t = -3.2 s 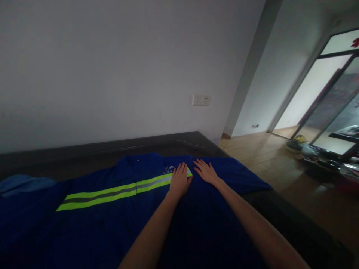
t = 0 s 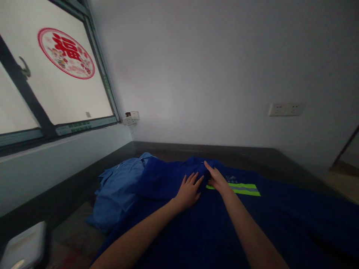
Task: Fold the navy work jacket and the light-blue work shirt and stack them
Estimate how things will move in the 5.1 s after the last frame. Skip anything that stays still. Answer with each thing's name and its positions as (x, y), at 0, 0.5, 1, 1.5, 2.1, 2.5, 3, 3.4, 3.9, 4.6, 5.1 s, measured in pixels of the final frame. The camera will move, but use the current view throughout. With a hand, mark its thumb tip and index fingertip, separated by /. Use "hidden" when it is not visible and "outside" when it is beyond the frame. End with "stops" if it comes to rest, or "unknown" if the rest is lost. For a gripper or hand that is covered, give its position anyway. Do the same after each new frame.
navy work jacket with reflective stripe: (199, 218) (199, 220) (203, 224) (205, 228) (201, 224) (202, 216) (205, 217) (205, 217) (204, 220) (199, 225) (199, 225)
left hand: (199, 193)/(203, 178) (150, 191)/(161, 176) (145, 191)/(155, 177) (147, 193)/(159, 180) (145, 183)/(148, 179) (149, 199)/(156, 186) (143, 197)/(149, 194) (141, 197)/(149, 193) (147, 206)/(159, 193) (154, 201)/(161, 188) (155, 201)/(162, 192)
right hand: (204, 162)/(202, 166) (221, 169)/(220, 166) (255, 193)/(259, 179) (266, 203)/(261, 195) (173, 165)/(171, 166) (164, 163)/(163, 161) (167, 159)/(168, 161) (166, 159)/(164, 158) (158, 170)/(164, 165) (166, 171)/(168, 166) (171, 187)/(174, 178)

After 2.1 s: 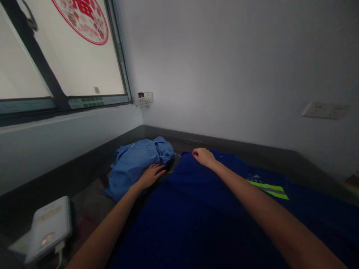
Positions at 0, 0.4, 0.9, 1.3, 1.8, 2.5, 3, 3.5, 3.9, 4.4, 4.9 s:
left hand: (164, 170)/(166, 166) (172, 188)/(178, 175) (164, 185)/(171, 182) (163, 184)/(170, 181) (168, 193)/(179, 182) (175, 189)/(182, 178) (175, 190)/(181, 181) (189, 167)/(190, 160) (188, 163)/(186, 156) (187, 163)/(184, 156) (190, 161)/(189, 155)
right hand: (195, 156)/(192, 156) (182, 152)/(180, 150) (183, 148)/(183, 150) (184, 148)/(182, 146) (175, 158)/(180, 153) (190, 162)/(189, 157) (196, 179)/(196, 169) (255, 200)/(252, 186) (267, 215)/(261, 198) stops

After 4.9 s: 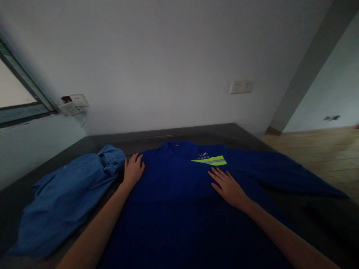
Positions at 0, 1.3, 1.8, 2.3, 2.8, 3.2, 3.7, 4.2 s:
left hand: (143, 163)/(143, 156) (226, 182)/(226, 173) (232, 184)/(232, 176) (236, 186)/(235, 176) (236, 186)/(236, 176) (236, 186)/(236, 177) (235, 186)/(235, 175) (218, 168)/(220, 162)
right hand: (211, 184)/(207, 172) (263, 188)/(257, 186) (300, 201)/(302, 200) (284, 180)/(291, 176) (299, 163)/(298, 160) (352, 156)/(324, 145) outside/(352, 131) (258, 143)/(249, 135)

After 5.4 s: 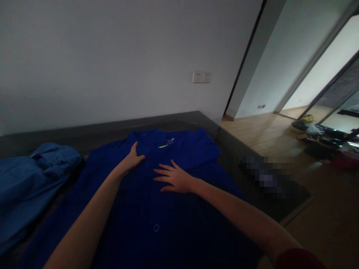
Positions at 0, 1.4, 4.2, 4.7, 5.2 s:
left hand: (148, 155)/(136, 142) (120, 165)/(119, 157) unknown
right hand: (161, 194)/(153, 181) (194, 141)/(194, 137) (213, 153)/(209, 149) (214, 158)/(204, 156) (189, 135)/(189, 131)

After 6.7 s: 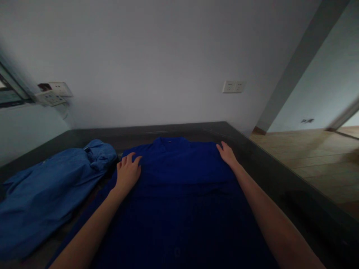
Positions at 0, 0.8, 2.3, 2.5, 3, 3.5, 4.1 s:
left hand: (139, 165)/(141, 157) (151, 169)/(150, 161) (134, 164)/(133, 157) (146, 166)/(146, 160) stops
right hand: (217, 145)/(221, 142) (209, 153)/(212, 147) (227, 137)/(225, 136) (211, 148)/(213, 144) (211, 153)/(213, 148) (208, 153)/(211, 148) (208, 153)/(211, 148)

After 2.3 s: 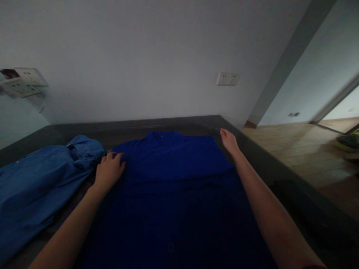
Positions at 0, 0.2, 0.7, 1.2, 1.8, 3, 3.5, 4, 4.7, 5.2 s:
navy work jacket with reflective stripe: (168, 196) (168, 196) (168, 196) (168, 196) (168, 196) (167, 200) (174, 196) (187, 201) (213, 190) (211, 197)
left hand: (125, 161)/(123, 154) (138, 163)/(138, 156) (141, 166)/(141, 157) (141, 166)/(141, 157) (140, 165)/(141, 157) outside outside unknown
right hand: (221, 130)/(219, 129) (206, 142)/(208, 138) (205, 147)/(207, 141) (202, 147)/(206, 142) (202, 147)/(205, 142) unknown

